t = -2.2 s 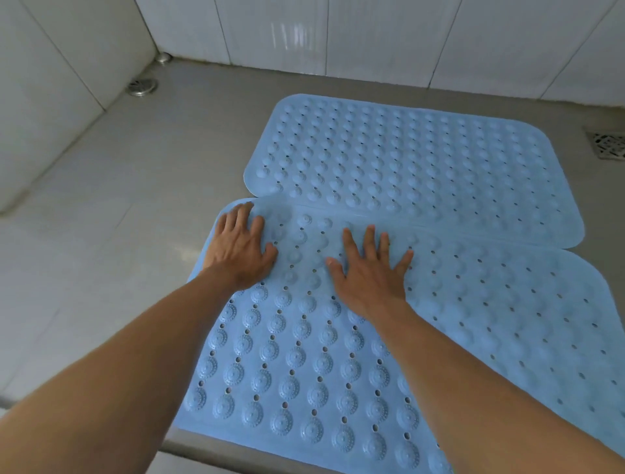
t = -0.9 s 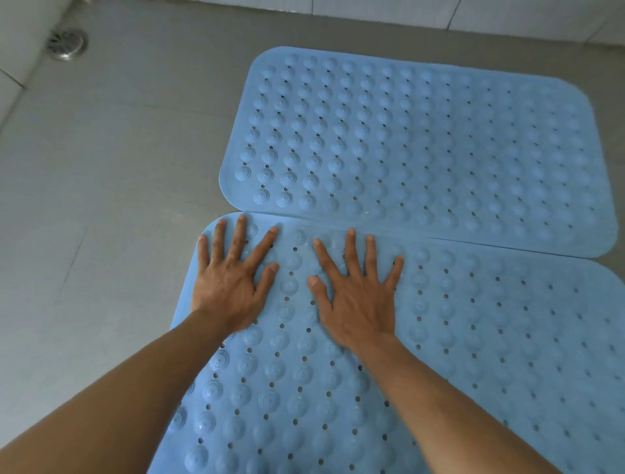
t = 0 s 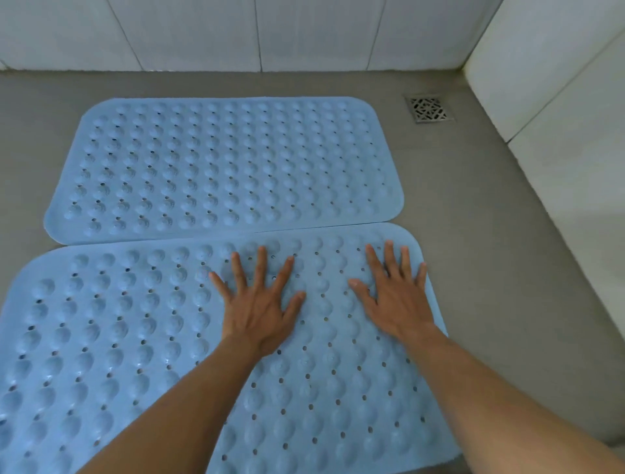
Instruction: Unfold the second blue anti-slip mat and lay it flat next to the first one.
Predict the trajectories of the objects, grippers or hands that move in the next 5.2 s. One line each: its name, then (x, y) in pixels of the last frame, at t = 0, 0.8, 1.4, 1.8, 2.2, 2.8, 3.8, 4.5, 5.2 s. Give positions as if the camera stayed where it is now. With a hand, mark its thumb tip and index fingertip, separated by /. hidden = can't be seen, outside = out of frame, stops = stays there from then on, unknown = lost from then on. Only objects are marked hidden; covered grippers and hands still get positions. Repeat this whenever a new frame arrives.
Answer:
left hand: (300, 291)/(287, 254) (325, 278)/(296, 239) (302, 278)/(285, 242) (117, 385)/(96, 344) (94, 413)/(63, 365) (97, 412)/(74, 364) (325, 374)/(302, 325) (329, 369)/(304, 321) (309, 311)/(288, 256)
right hand: (355, 278)/(372, 244) (351, 274)/(357, 240) (346, 272)/(356, 237) (179, 389)/(191, 333) (118, 438)/(148, 360) (109, 449)/(136, 364) (362, 372)/(367, 326) (364, 365)/(363, 325) (355, 324)/(360, 274)

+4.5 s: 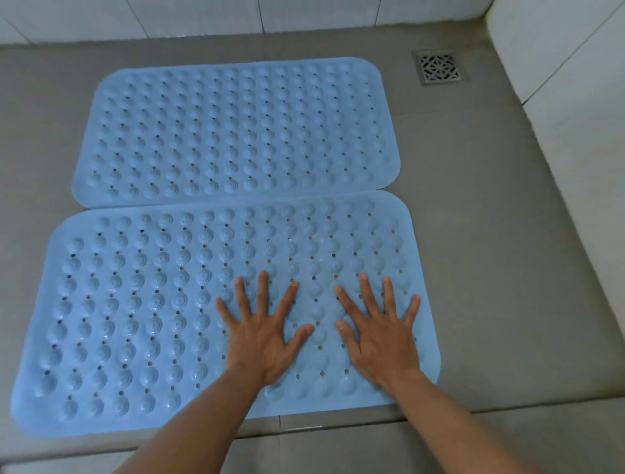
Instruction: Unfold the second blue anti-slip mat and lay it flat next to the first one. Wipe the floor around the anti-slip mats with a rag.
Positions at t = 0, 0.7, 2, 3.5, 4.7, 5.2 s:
left hand: (308, 323)/(289, 281) (278, 270)/(262, 221) unknown
right hand: (341, 322)/(344, 287) (321, 283)/(331, 239) unknown

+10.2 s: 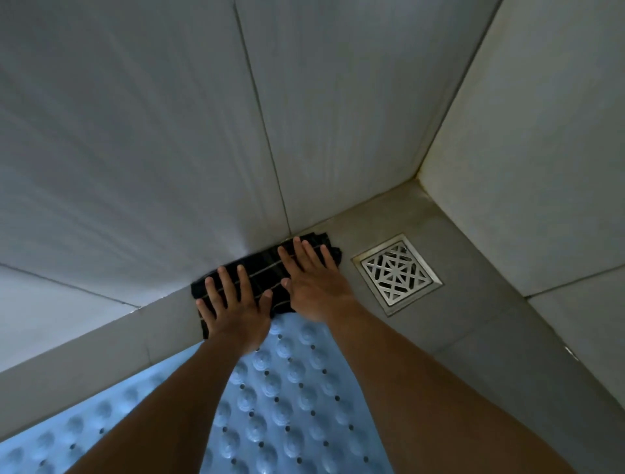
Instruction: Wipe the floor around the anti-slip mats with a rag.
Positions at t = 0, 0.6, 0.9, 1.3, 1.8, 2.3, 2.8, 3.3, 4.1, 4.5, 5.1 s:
dark plaid rag: (267, 280) (298, 287) (343, 298) (377, 319) (404, 346) (409, 336) (416, 332) (431, 334) (429, 332) (443, 354) (476, 406)
left hand: (268, 289)/(238, 264) (291, 291)/(277, 258) (337, 301)/(335, 258) (370, 323)/(375, 277) (397, 337)/(399, 295) (399, 329)/(398, 291) (405, 327)/(397, 285) (417, 334)/(394, 299) (419, 334)/(395, 300) (437, 363)/(407, 328) (473, 418)/(438, 377)
right hand: (285, 276)/(283, 242) (315, 294)/(325, 259) (355, 316)/(377, 285) (388, 343)/(415, 314) (417, 365)/(447, 337) (432, 347)/(454, 315) (436, 342)/(451, 305) (451, 334)/(446, 294) (452, 333)/(442, 294) (466, 351)/(451, 312) (505, 404)/(485, 360)

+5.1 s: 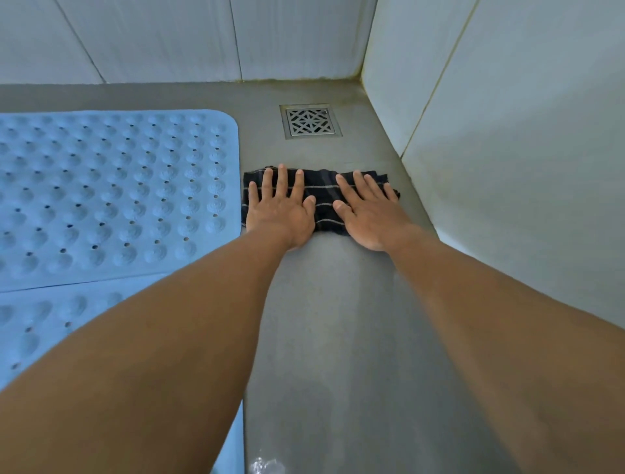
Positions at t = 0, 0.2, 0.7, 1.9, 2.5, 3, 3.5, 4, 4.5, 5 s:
dark plaid rag: (320, 201) (327, 222) (338, 281) (344, 334) (385, 472) outside outside outside outside outside
left hand: (309, 195)/(297, 167) (314, 218)/(301, 187) (323, 277)/(305, 240) (332, 337)/(309, 291) outside/(341, 424) outside outside outside outside outside
right hand: (340, 200)/(341, 174) (347, 222)/(347, 192) (361, 281)/(355, 244) (370, 336)/(369, 294) outside/(414, 408) outside outside outside outside outside

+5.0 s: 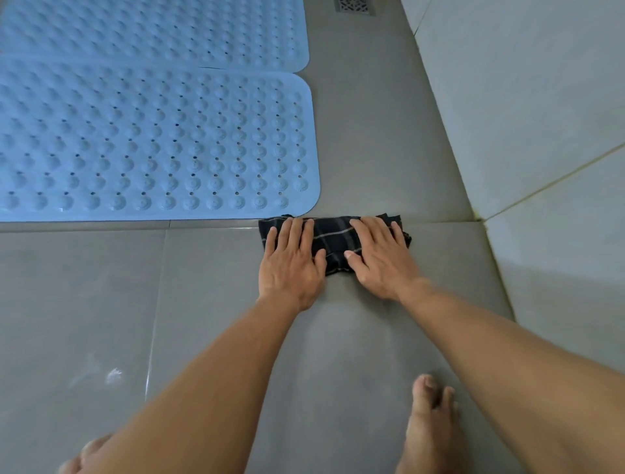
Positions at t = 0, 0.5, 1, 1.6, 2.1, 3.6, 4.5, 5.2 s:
dark plaid rag: (333, 242) (271, 246) (226, 250) (155, 248) (35, 249) outside outside outside
left hand: (321, 246)/(306, 217) (255, 252)/(239, 227) (205, 252)/(192, 221) (126, 253)/(118, 222) outside outside outside outside
right hand: (349, 251)/(355, 222) (284, 256)/(296, 225) (240, 256)/(253, 220) (162, 256)/(183, 219) (45, 260)/(61, 223) outside outside outside

